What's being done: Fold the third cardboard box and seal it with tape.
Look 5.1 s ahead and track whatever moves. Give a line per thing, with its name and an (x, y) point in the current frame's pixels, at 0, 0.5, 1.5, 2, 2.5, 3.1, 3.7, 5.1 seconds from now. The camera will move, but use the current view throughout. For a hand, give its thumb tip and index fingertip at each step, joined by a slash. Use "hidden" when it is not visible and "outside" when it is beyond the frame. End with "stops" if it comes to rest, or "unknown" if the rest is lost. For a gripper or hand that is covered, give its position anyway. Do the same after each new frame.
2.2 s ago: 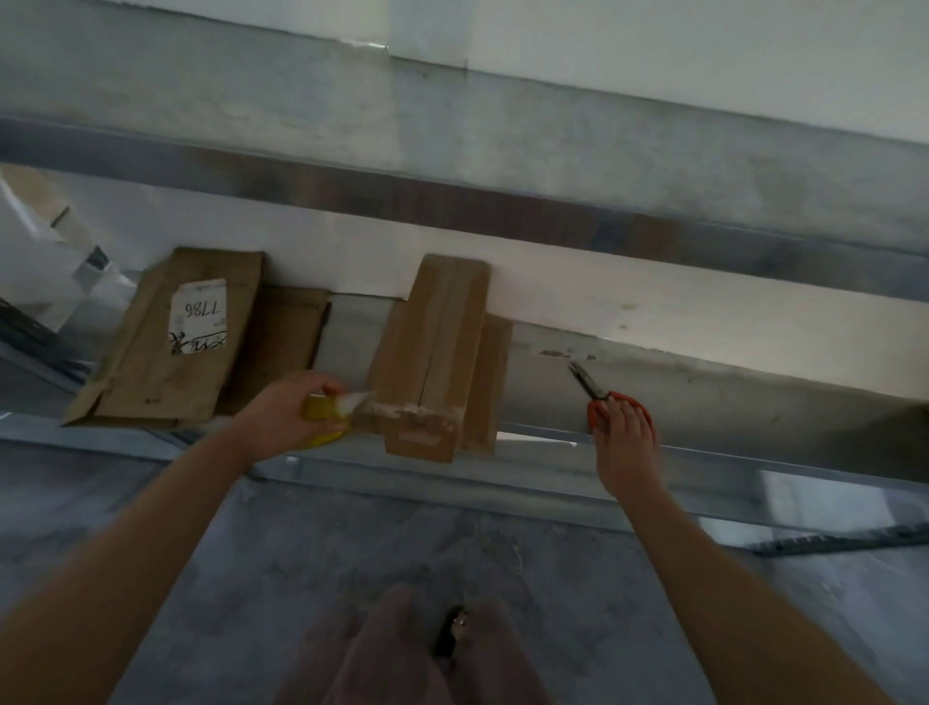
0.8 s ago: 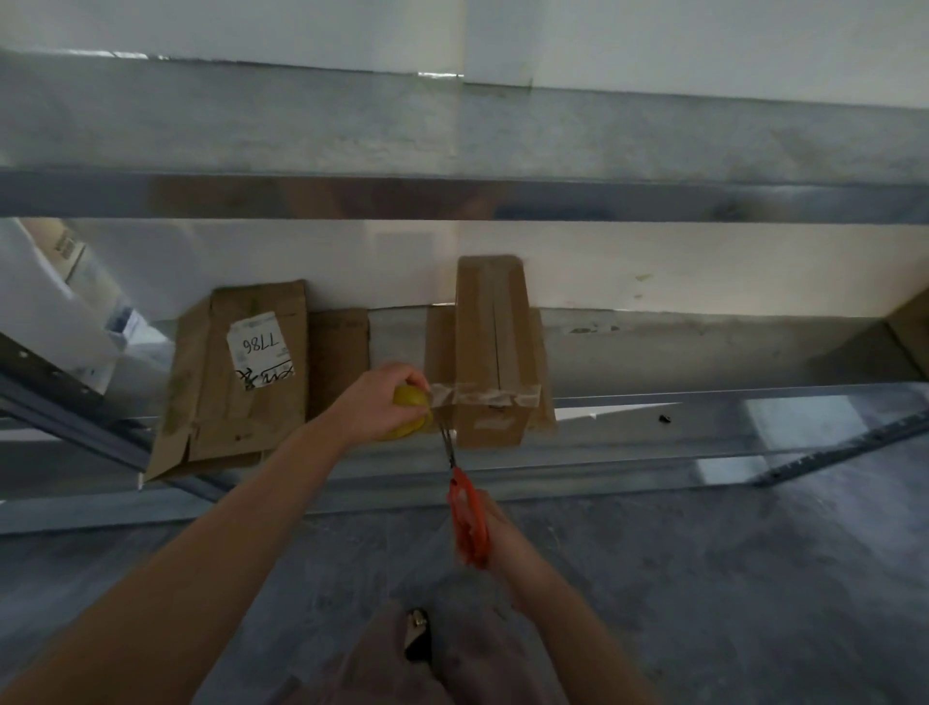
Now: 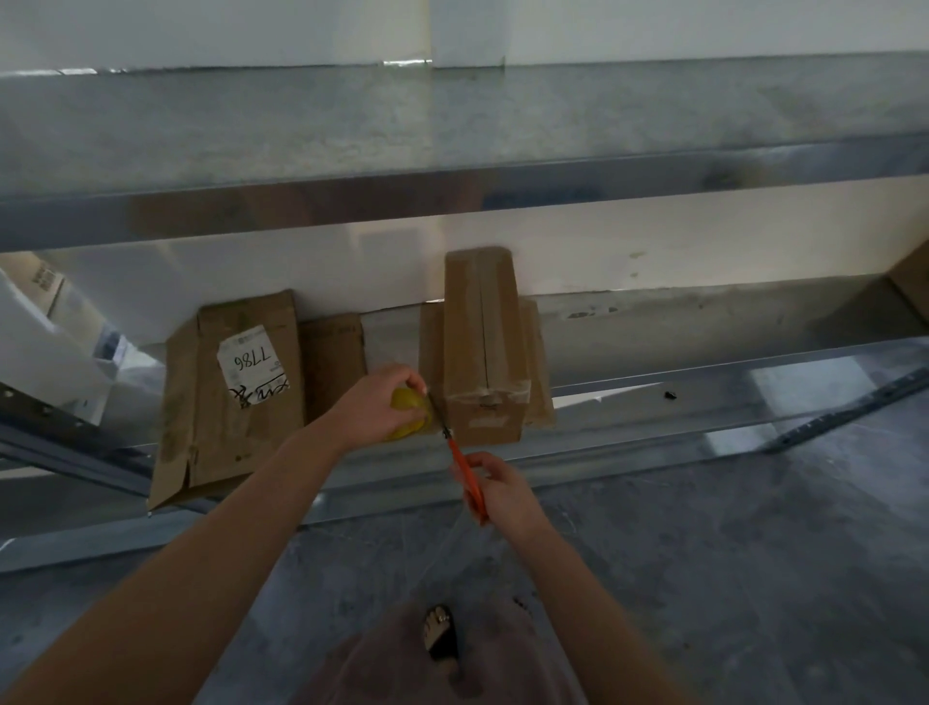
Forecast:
yellow tape roll: (406, 410) (383, 412) (418, 408) (422, 407) (400, 411) (418, 408) (419, 414) (330, 367)
red-handled scissors: (460, 462) (466, 453) (479, 457) (479, 452) (496, 465) (614, 352) (603, 352) (609, 357)
left hand: (424, 413)/(425, 394) (398, 411)/(402, 394) (435, 407)/(438, 389) (438, 408)/(438, 395) (420, 407)/(418, 392) (429, 406)/(423, 387) (427, 417)/(421, 394) (373, 404)/(358, 355)
right hand: (460, 475)/(453, 473) (469, 447)/(484, 456) (468, 450)/(469, 462) (473, 445)/(473, 461) (486, 463)/(504, 456) (617, 352)/(633, 349) (614, 364)/(612, 350) (384, 402)/(390, 409)

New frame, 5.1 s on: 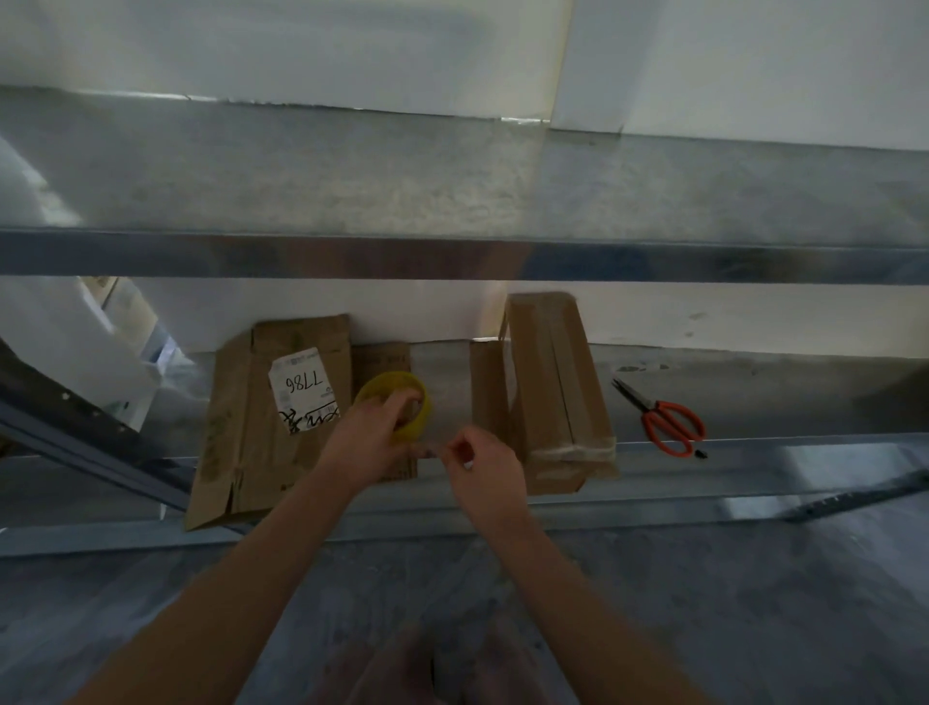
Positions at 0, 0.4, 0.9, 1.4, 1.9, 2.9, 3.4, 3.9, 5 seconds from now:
left hand: (430, 447)/(418, 394) (402, 443)/(418, 412) (395, 430)/(407, 402) (451, 450)/(434, 414) (453, 440)/(423, 406) (408, 431)/(403, 403) (400, 421)/(399, 422) (402, 422)/(401, 413) (586, 490)/(550, 431)
right hand: (442, 447)/(450, 456) (451, 435)/(452, 438) (454, 441)/(456, 436) (483, 459)/(473, 426) (567, 477)/(550, 441) (443, 406)/(427, 381) (441, 421)/(439, 418) (442, 448)/(452, 450) (638, 470)/(632, 435)

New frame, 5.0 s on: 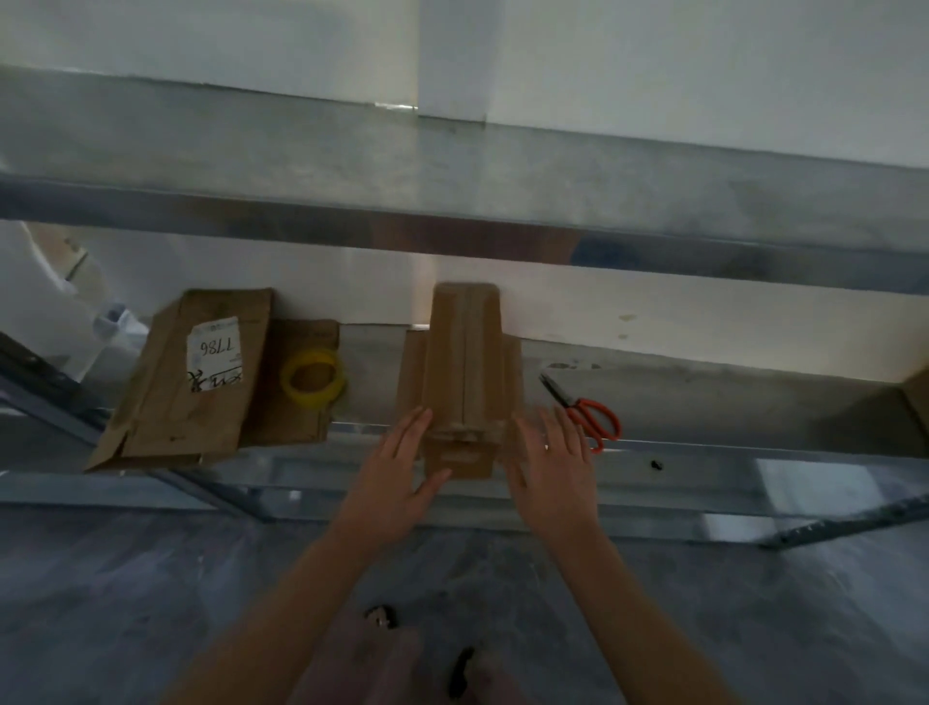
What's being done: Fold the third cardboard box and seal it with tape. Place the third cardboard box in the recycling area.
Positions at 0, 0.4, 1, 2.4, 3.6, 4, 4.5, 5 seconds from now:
long brown cardboard box: (464, 378) (468, 381) (468, 378) (439, 387) (479, 374) (483, 371) (613, 415) outside
left hand: (448, 464)/(427, 407) (446, 451)/(426, 410) (431, 454)/(445, 405) (462, 427)/(426, 386) (474, 450)/(452, 413) (435, 464)/(407, 419) (488, 489)/(479, 435) (831, 584)/(822, 520)
right hand: (509, 452)/(518, 421) (490, 456)/(506, 427) (503, 454)/(499, 402) (477, 439)/(454, 452) (499, 459)/(549, 406) (481, 458)/(500, 442) (592, 519)/(617, 496) outside

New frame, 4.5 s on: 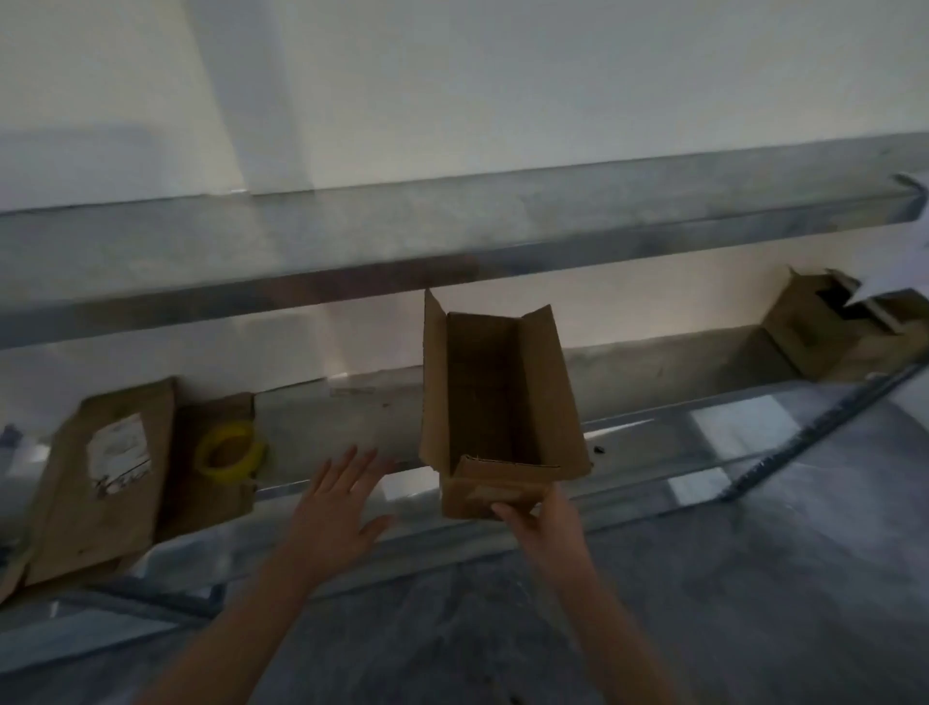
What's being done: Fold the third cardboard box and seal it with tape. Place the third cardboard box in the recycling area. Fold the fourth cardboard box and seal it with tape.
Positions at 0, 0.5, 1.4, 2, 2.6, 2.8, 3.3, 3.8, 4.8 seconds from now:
long brown cardboard box: (496, 410) (769, 420) (746, 368) (745, 346) stops
cardboard box with white 7786 label: (96, 484) (96, 484) (96, 484) (96, 484) (96, 484) (96, 484) (96, 484) (103, 481) (176, 459)
left hand: (396, 507)/(386, 461) (710, 506)/(695, 454) (829, 403)/(793, 383) (818, 420)/(767, 390) (710, 483)/(662, 446) (555, 512)/(514, 468) (119, 596)/(90, 553) (22, 543)/outside (113, 522)/(81, 467)
right hand: (493, 508)/(514, 481) (827, 516)/(855, 492) (851, 401)/(847, 371) (875, 411)/(874, 382) (748, 470)/(726, 425) (597, 494)/(576, 441) (201, 558)/(198, 501) (111, 519)/(149, 466) (213, 521)/(237, 453)

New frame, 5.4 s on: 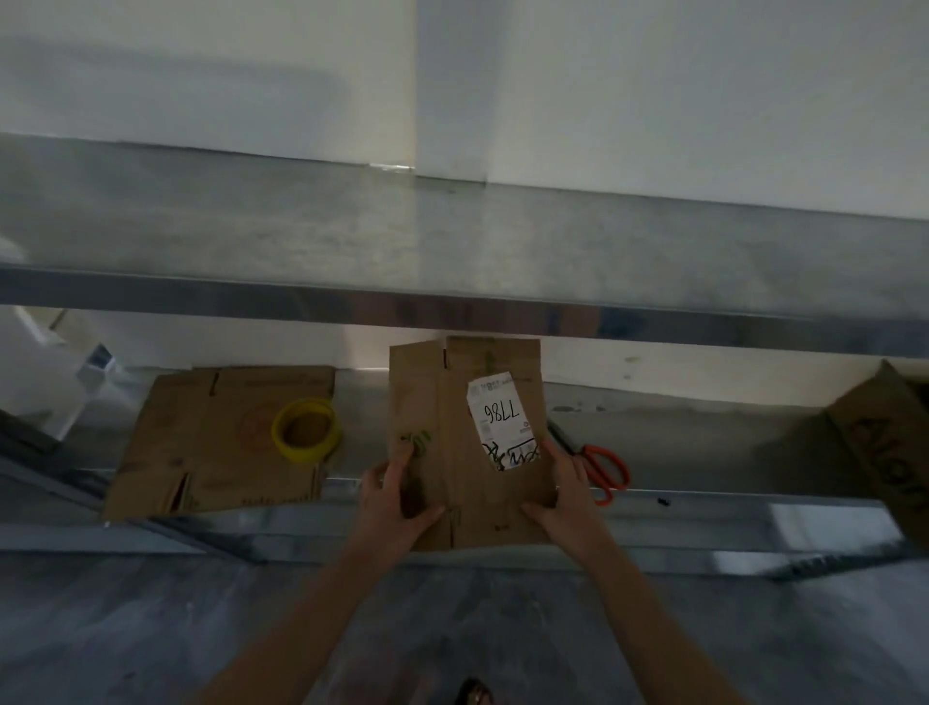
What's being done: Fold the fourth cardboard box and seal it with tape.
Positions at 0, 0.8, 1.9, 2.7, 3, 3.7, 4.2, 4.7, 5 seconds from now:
cardboard box with white 7786 label: (470, 440) (476, 460) (495, 434) (492, 421) (482, 421) (482, 418) (519, 422) (523, 435) (502, 423)
left hand: (445, 506)/(406, 440) (467, 509)/(433, 433) (479, 409)/(409, 319) (458, 453)/(460, 389) (463, 424)/(450, 387) (461, 400)/(444, 355) (500, 428)/(479, 372) (503, 445)/(488, 394) (486, 422)/(443, 348)
right hand: (521, 509)/(545, 440) (495, 449)/(533, 417) (518, 457)/(541, 387) (520, 457)/(544, 390) (517, 423)/(527, 389) (516, 405)/(526, 382) (560, 427)/(567, 405) (559, 434)/(565, 410) (535, 413)/(560, 369)

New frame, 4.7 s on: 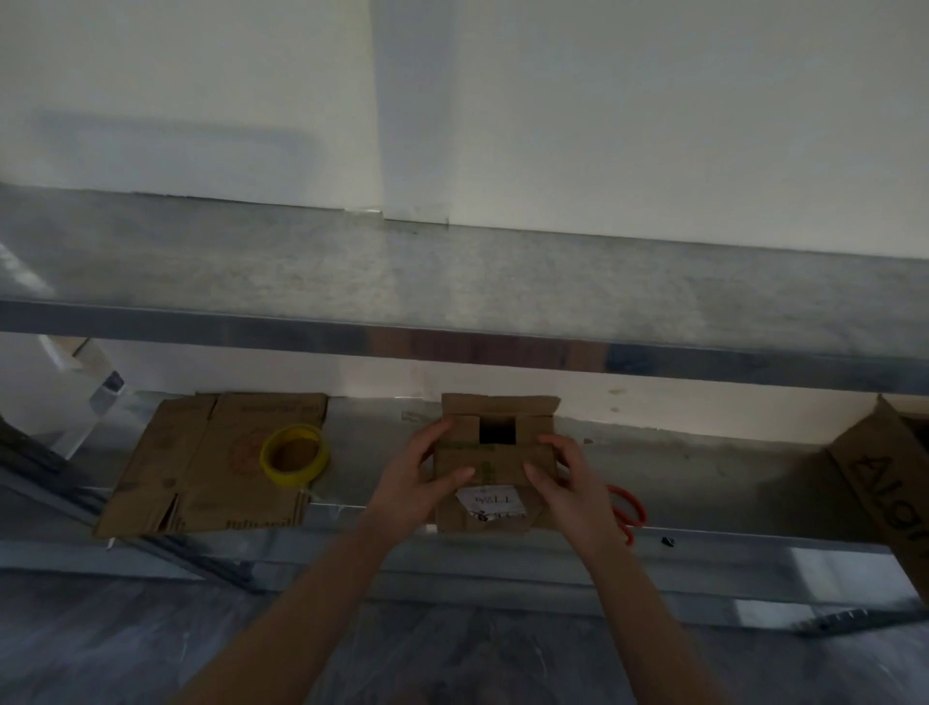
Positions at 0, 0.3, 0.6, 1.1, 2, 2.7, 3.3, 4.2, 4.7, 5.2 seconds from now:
cardboard box with white 7786 label: (495, 464) (476, 451) (464, 457) stops
yellow tape roll: (295, 455) (295, 455) (295, 455) (295, 455) (295, 455) (295, 455) (298, 455) (270, 502) (399, 472) (409, 432)
left hand: (469, 472)/(457, 422) (456, 449)/(419, 377) (443, 440)/(427, 390) (445, 432)/(437, 398) (432, 451)/(430, 392) (280, 450)/(292, 404) (245, 509)/(273, 488) (274, 514)/(290, 480) (425, 475)/(424, 442) (424, 444)/(429, 404)
right hand: (526, 463)/(533, 440) (503, 441)/(532, 399) (486, 440)/(517, 377) (490, 430)/(505, 392) (483, 448)/(494, 395) (294, 476)/(298, 422) (325, 496)/(340, 486) (367, 509)/(365, 510) (503, 483)/(504, 478) (509, 441)/(512, 443)

